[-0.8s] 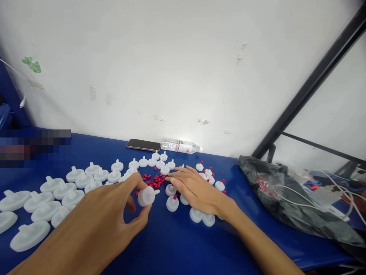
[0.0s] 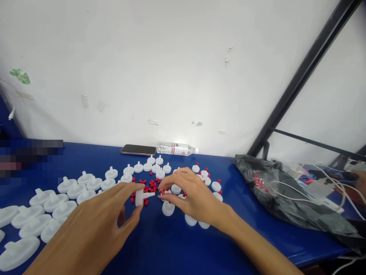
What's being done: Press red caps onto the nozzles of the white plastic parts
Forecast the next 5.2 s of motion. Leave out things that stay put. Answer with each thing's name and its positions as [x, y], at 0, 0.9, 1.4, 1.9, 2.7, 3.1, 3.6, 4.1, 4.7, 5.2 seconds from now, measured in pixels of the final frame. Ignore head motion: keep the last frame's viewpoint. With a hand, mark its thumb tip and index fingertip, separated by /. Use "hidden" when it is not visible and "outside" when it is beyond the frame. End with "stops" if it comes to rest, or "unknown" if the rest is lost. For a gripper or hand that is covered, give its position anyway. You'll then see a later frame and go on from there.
white plastic nozzle part: [142, 198] [169, 223] [190, 136] [183, 152] [184, 171] stops
white plastic nozzle part: hidden [176, 173] [176, 173] [176, 173] [176, 173] [176, 173] [145, 183] [127, 185] [131, 189] [126, 182]
right hand: [157, 196]/[157, 192] outside/[139, 210] [180, 146]/[179, 138] [174, 153]/[179, 151] [179, 171]/[179, 170] [172, 169]/[174, 167] [153, 175]/[155, 178] [154, 177]/[156, 181] [153, 178]/[153, 183] [131, 179]/[133, 176]

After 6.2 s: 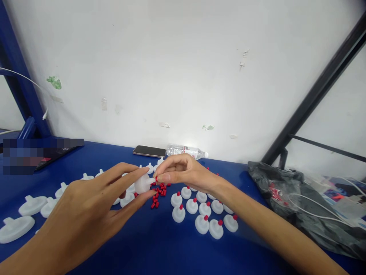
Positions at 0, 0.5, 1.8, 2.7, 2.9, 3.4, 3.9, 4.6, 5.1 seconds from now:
white plastic nozzle part: [143, 183] [146, 186] [184, 184] stops
white plastic nozzle part: hidden hidden [173, 175] [153, 183] [145, 186] [146, 188] [148, 193] [168, 164] [167, 165]
small red cap: [157, 180] hidden hidden hidden hidden hidden hidden [186, 178] [186, 178]
left hand: [145, 187]/[146, 174] [144, 190]/[151, 178] [137, 182]/[144, 181] unknown
right hand: [157, 184]/[155, 175] [149, 186]/[138, 168] [173, 171]/[173, 176] [180, 188]/[177, 195] [178, 182]/[177, 189] [152, 195]/[160, 182] [143, 193]/[133, 176] [160, 168]/[159, 163] [161, 163]/[157, 161]

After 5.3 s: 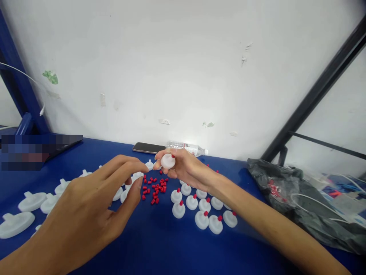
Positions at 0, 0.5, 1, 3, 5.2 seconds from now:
white plastic nozzle part: [168, 161] [163, 173] [150, 195] hidden hidden
white plastic nozzle part: [175, 166] [175, 166] [175, 166] [142, 180] [141, 180]
small red cap: [173, 156] [164, 174] [148, 206] hidden hidden
left hand: [138, 177]/[146, 174] [142, 177]/[146, 163] [169, 216]/[175, 179] [153, 182]/[152, 172] unknown
right hand: [161, 149]/[157, 160] [159, 158]/[155, 171] [128, 251]/[119, 207] [149, 171]/[150, 173] [149, 179]/[147, 172]

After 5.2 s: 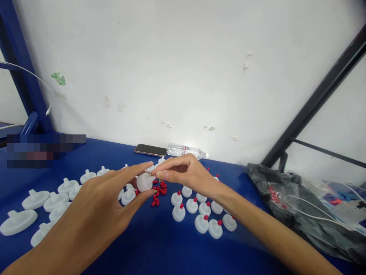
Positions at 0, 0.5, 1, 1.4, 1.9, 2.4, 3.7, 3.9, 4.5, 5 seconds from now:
white plastic nozzle part: [145, 182] [155, 199] [151, 200] [149, 194] [152, 194] [149, 190] [153, 194] [174, 182] [176, 185] [176, 185]
white plastic nozzle part: hidden [166, 169] [166, 169] [166, 169] [166, 169] [166, 169] [166, 169] [166, 169] [166, 169] [144, 176]
small red cap: hidden hidden [154, 177] [154, 178] [157, 185] hidden [157, 200] hidden hidden hidden
right hand: [153, 180]/[151, 174] [153, 193]/[136, 189] [150, 193]/[133, 187] [147, 201]/[134, 187] [144, 220]/[133, 187] [145, 190]/[133, 179] [139, 219]/[142, 206] [158, 170]/[165, 177] [167, 170]/[163, 168] [161, 175]/[142, 172]

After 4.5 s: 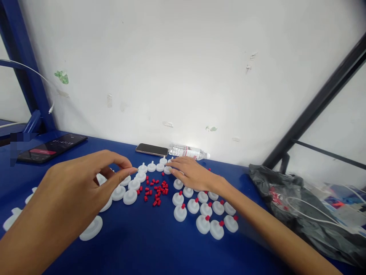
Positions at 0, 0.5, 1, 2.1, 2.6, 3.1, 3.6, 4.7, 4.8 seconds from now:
white plastic nozzle part: [168, 170] [147, 175] hidden [139, 176] [137, 176] [139, 178] [141, 180] [142, 187] [143, 189]
small red cap: hidden hidden hidden hidden hidden hidden [164, 185] [156, 182] [155, 183]
left hand: [134, 162]/[126, 170] [152, 173]/[141, 158] unknown
right hand: [168, 169]/[164, 167] [164, 175]/[144, 171] [167, 185]/[167, 189] [164, 175]/[158, 178] [169, 191]/[167, 192] [167, 189]/[169, 193] [165, 188]/[168, 192] [135, 199]/[161, 184] [135, 205]/[161, 185]

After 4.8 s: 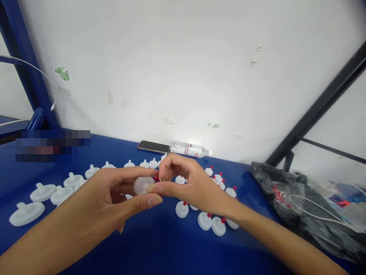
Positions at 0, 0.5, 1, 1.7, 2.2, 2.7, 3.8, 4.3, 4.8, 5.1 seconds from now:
white plastic nozzle part: [144, 186] [143, 186] [146, 186] [181, 166] [192, 161] hidden hidden hidden hidden hidden
white plastic nozzle part: [172, 159] [172, 159] [172, 159] [172, 159] [172, 159] [172, 159] [138, 169] [142, 172] [138, 172] [143, 177]
small red cap: [157, 180] [146, 175] hidden hidden [191, 155] hidden hidden hidden hidden hidden
left hand: [162, 199]/[166, 183] [153, 178]/[158, 172] [152, 174]/[160, 179] [162, 189]/[167, 179] [122, 161]/[124, 159] [125, 158]/[121, 173] [140, 175]/[141, 154] [146, 176]/[144, 164] [140, 174]/[144, 164] [144, 178]/[154, 171]
right hand: [136, 201]/[162, 182] [142, 192]/[159, 170] [142, 194]/[146, 176] [138, 207]/[139, 198] [188, 163]/[189, 158] [173, 160]/[168, 161] [170, 180]/[170, 178] [169, 184]/[168, 187] [160, 183]/[164, 167] [151, 190]/[159, 168]

